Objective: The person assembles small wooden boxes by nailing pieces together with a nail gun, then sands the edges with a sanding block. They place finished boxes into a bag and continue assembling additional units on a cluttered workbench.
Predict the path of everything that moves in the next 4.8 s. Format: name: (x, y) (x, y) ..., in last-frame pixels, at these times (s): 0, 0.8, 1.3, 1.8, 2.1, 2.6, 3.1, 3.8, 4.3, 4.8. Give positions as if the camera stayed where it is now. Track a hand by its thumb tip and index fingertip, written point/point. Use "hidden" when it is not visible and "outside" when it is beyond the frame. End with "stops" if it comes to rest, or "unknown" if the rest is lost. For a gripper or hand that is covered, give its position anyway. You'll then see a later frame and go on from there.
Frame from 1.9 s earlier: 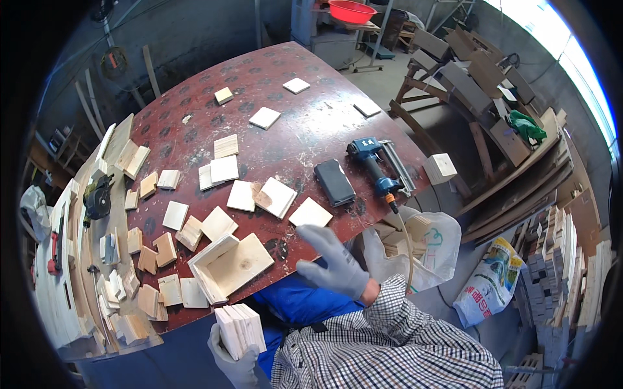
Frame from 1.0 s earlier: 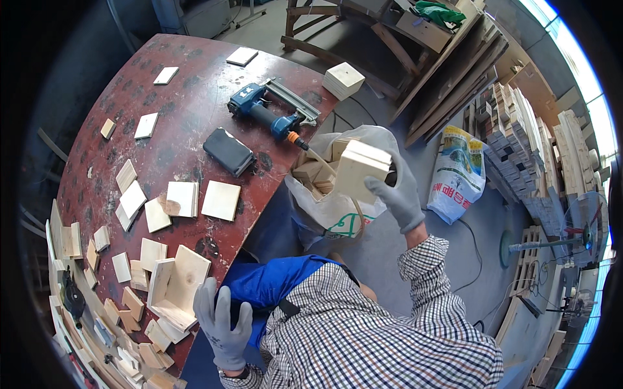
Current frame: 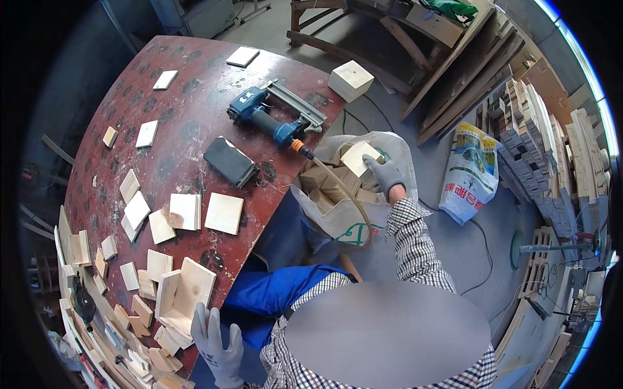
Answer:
nailed stack of wooden squares: (360, 159) (346, 200) (349, 194) (347, 197) (353, 195) (353, 195) (353, 195) hidden hidden hidden
pale wooden square: (242, 56) (242, 56) (242, 56) (242, 56) (242, 56) (242, 56) (242, 56) (270, 47) (225, 99) (171, 197)
pale wooden square: (165, 80) (165, 80) (165, 80) (165, 80) (165, 80) (165, 80) (165, 80) (165, 80) (151, 95) (138, 166)
pale wooden square: (147, 134) (147, 134) (147, 134) (147, 134) (147, 134) (147, 134) (147, 134) (147, 134) (147, 134) (154, 177)
left hand: (231, 327)/(212, 308) (243, 332)/(222, 313) (245, 333)/(224, 315) (247, 338)/(225, 321) (247, 338)/(228, 322) (209, 344)/(201, 344) (181, 332)/(166, 328) (201, 336)/(187, 340) (224, 360)/(209, 363) (196, 329)/(183, 331)
right hand: (365, 158)/(375, 162) (349, 203)/(355, 185) (355, 194)/(356, 170) (362, 196)/(346, 183) (365, 179)/(357, 163) (352, 169)/(363, 172) (280, 105)/(282, 92) (256, 40)/(273, 47) (171, 82)/(174, 70) (173, 155)/(158, 156)

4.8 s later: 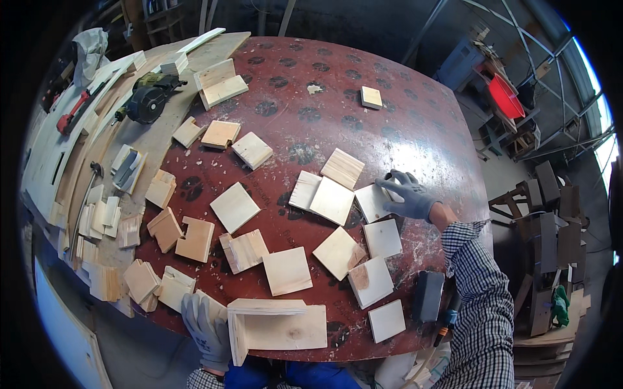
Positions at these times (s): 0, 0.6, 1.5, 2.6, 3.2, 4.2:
three-sided wooden corner jig: (273, 326) (273, 326) (273, 326) (273, 326) (273, 326) (270, 298)
pale wooden square: (392, 189) (391, 198) (388, 210) stops
pale wooden square: (373, 202) (358, 226) stops
small thick wooden offcut: (371, 97) (371, 97) (383, 99) (142, 214) stops
pale wooden square: (332, 200) (314, 211) (295, 247) stops
wooden square with striped grain: (343, 168) (336, 167) (318, 199) stops
left hand: (217, 318)/(200, 299) (226, 312)/(211, 293) (229, 328)/(219, 312) (236, 318)/(231, 300) (248, 368)/(247, 351) (249, 328)/(237, 310)
right hand: (392, 207)/(380, 182) (334, 186)/(335, 165) (379, 102)/(390, 88) (177, 201)/(160, 174) (367, 351)/(372, 327) (359, 303)/(388, 282)

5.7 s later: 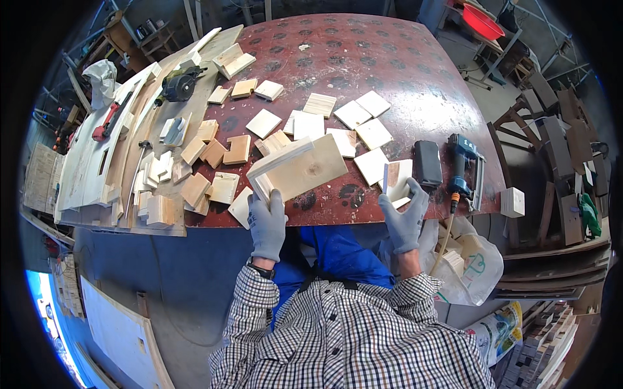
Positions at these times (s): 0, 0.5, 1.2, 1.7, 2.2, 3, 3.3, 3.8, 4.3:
three-sided wooden corner jig: (294, 168) (303, 191) stops
pale wooden square: (400, 199) (400, 199) (400, 199) (400, 199) (397, 187) stops
wooden square with brown patch: (397, 180) (297, 197) (300, 204) (300, 199) (299, 197) (302, 200) (300, 202) (323, 192) (327, 207)
left hand: (276, 192)/(270, 188) (272, 203)/(278, 207) (293, 225)/(274, 200) (297, 218)/(275, 196) (296, 218)/(272, 197) (298, 222)/(274, 197) stops
right hand: (381, 198)/(410, 180) (301, 222)/(315, 191) (313, 221)/(314, 201) (316, 224)/(315, 195) (392, 198)/(414, 175) (316, 225)/(318, 202) (316, 227)/(311, 199) (334, 193)/(336, 183) (337, 191)/(336, 191)

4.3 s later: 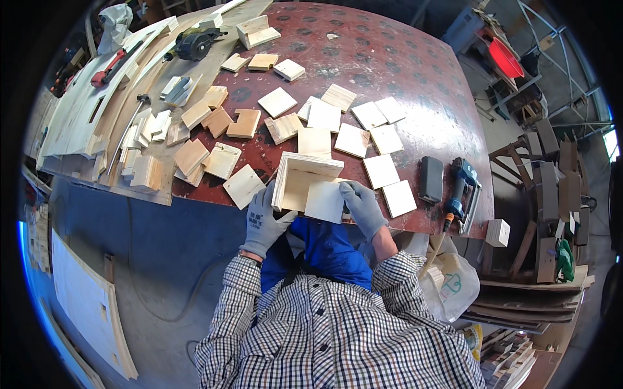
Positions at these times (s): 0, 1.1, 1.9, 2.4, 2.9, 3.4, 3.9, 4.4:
pale wooden square: (399, 198) (399, 198) (399, 198) (399, 198) (399, 198) (392, 196) (328, 191) (301, 185)
wooden square with brown patch: (325, 201) (322, 199) (302, 192) (303, 188) (299, 187) (295, 186) (295, 186) hidden
right hand: (340, 187)/(337, 186) (329, 192)/(329, 171) (315, 214)/(319, 204) (309, 207)/(326, 184) (306, 210)/(323, 182) (384, 218)/(409, 196) (321, 219)/(349, 193) (306, 200)/(326, 179)

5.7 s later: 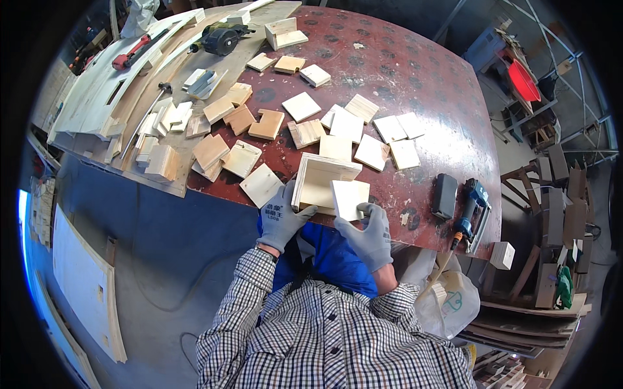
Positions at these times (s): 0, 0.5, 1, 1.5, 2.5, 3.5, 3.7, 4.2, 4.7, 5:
pale wooden square: (404, 154) (404, 154) (404, 154) (404, 154) (320, 189) (320, 185) (320, 185) (320, 185) hidden hidden
pale wooden square: (350, 199) (321, 188) (317, 189) (315, 187) hidden hidden hidden hidden hidden hidden
wooden square with brown corner: (372, 153) (372, 153) (372, 153) (372, 153) (372, 153) (373, 152) (372, 151) (367, 184) (321, 185) (322, 186)
right hand: (338, 223)/(363, 210) (321, 208)/(346, 184) (334, 215)/(340, 187) (397, 175)/(410, 164) (308, 212)/(340, 186) (371, 166)/(387, 145) (369, 169)/(383, 144) (360, 211)/(387, 177) (321, 208)/(344, 180) (324, 212)/(344, 180)

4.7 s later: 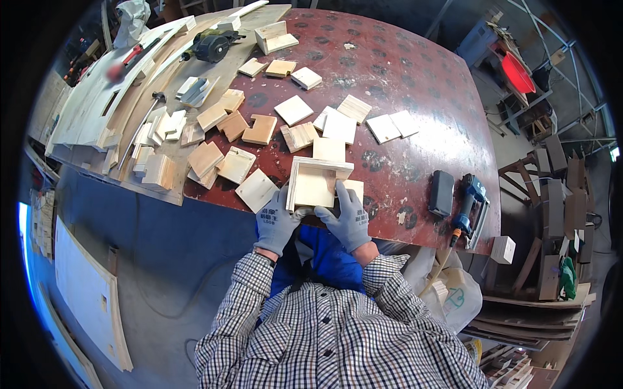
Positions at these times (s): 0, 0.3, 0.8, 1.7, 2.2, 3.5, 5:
pale wooden square: (405, 124) (405, 124) (405, 124) (397, 156) (394, 156) (314, 186) hidden
pale wooden square: (383, 128) (383, 128) (383, 128) (383, 128) (383, 128) (383, 128) (314, 183)
right hand: (316, 211)/(338, 181) (319, 215)/(338, 181) (397, 138)/(412, 132) (401, 162)/(406, 145) (383, 164)/(406, 156) (321, 210)/(337, 178) (326, 203)/(313, 179)

